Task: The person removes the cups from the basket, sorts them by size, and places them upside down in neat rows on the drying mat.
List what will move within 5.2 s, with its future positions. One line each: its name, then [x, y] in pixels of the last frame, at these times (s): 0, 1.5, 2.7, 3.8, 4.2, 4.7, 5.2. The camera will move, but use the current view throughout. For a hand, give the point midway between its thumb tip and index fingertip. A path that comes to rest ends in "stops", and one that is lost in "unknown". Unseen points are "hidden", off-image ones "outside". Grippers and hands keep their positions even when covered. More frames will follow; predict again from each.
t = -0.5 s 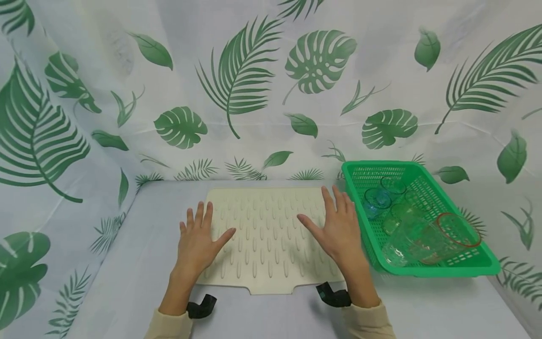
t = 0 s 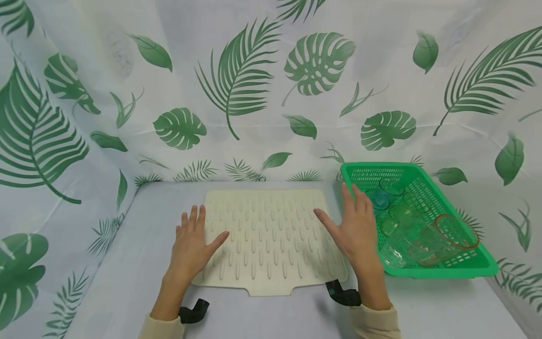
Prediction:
tall clear cup: [406, 244] [406, 244] [406, 244] [399, 242] [400, 241] [399, 234] [397, 215]
right hand: [340, 199] [405, 200] [412, 214] [415, 227] [416, 228] [414, 221] [419, 207]

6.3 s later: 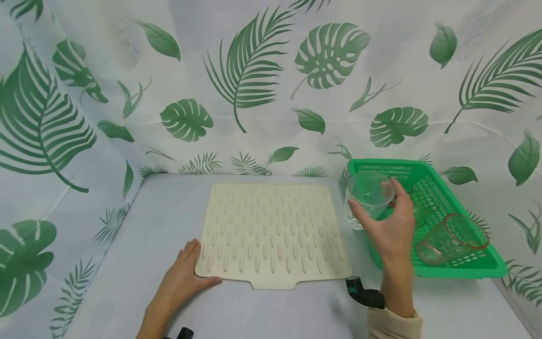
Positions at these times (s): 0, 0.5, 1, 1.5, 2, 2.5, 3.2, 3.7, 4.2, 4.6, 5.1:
tall clear cup: [367, 200] [346, 202] [329, 205] [305, 211] [293, 216] [289, 218] [279, 224] [270, 232] [265, 237] [263, 239] [261, 238]
right hand: [381, 191] [358, 192] [342, 195] [317, 203] [305, 209] [301, 211] [291, 218] [282, 226] [277, 232] [276, 235] [271, 238]

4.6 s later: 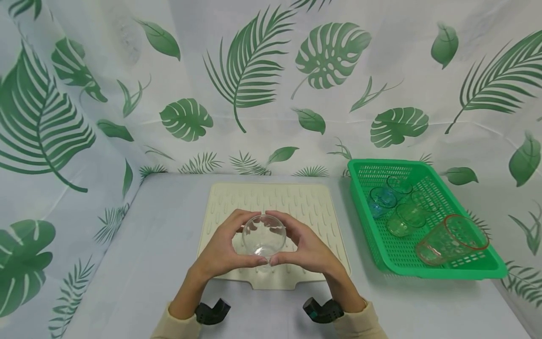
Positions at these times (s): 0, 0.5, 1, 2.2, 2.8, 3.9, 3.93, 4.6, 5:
tall clear cup: [263, 239] [261, 239] [253, 236] [270, 224] [279, 226] [284, 229] [283, 229] [268, 222] [259, 208]
left hand: [273, 236] [272, 235] [263, 229] [254, 235] [261, 238] [223, 250] [223, 250] [219, 258] [218, 260]
right hand: [276, 235] [271, 239] [259, 254] [301, 216] [309, 214] [299, 212] [298, 212] [279, 206] [268, 195]

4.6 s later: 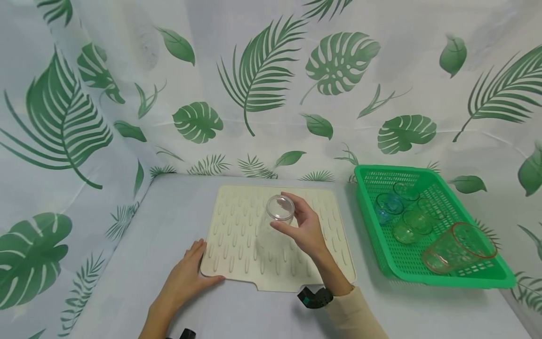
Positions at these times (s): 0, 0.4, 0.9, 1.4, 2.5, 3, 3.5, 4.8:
tall clear cup: [275, 223] [266, 209] [254, 196] [244, 191] [239, 189] stops
right hand: [286, 208] [275, 197] [262, 184] [252, 180] [247, 176] [247, 175] [249, 171] [288, 172]

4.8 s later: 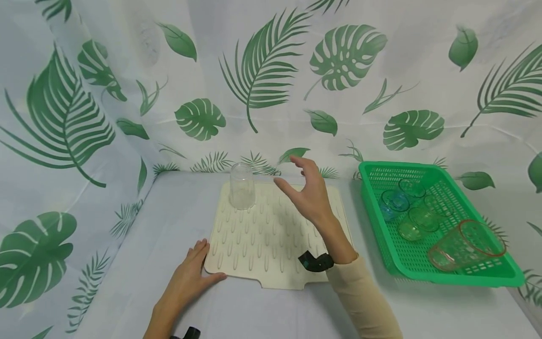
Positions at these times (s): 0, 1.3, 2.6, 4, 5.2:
right hand: [292, 169] [356, 186] [434, 188] [493, 217] [490, 238]

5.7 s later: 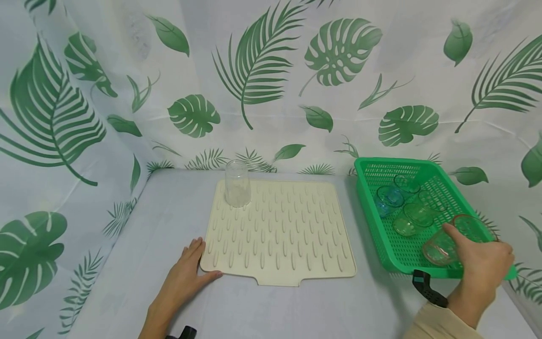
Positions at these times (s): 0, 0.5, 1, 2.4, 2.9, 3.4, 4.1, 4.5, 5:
tall pink translucent cup: [456, 241] [458, 237] [464, 230] [447, 206] [425, 204] [395, 201] [367, 201] [349, 202] [337, 203]
right hand: [482, 235] [482, 231] [489, 220] [469, 194] [447, 189] [419, 188] [383, 190] [364, 194] [348, 196]

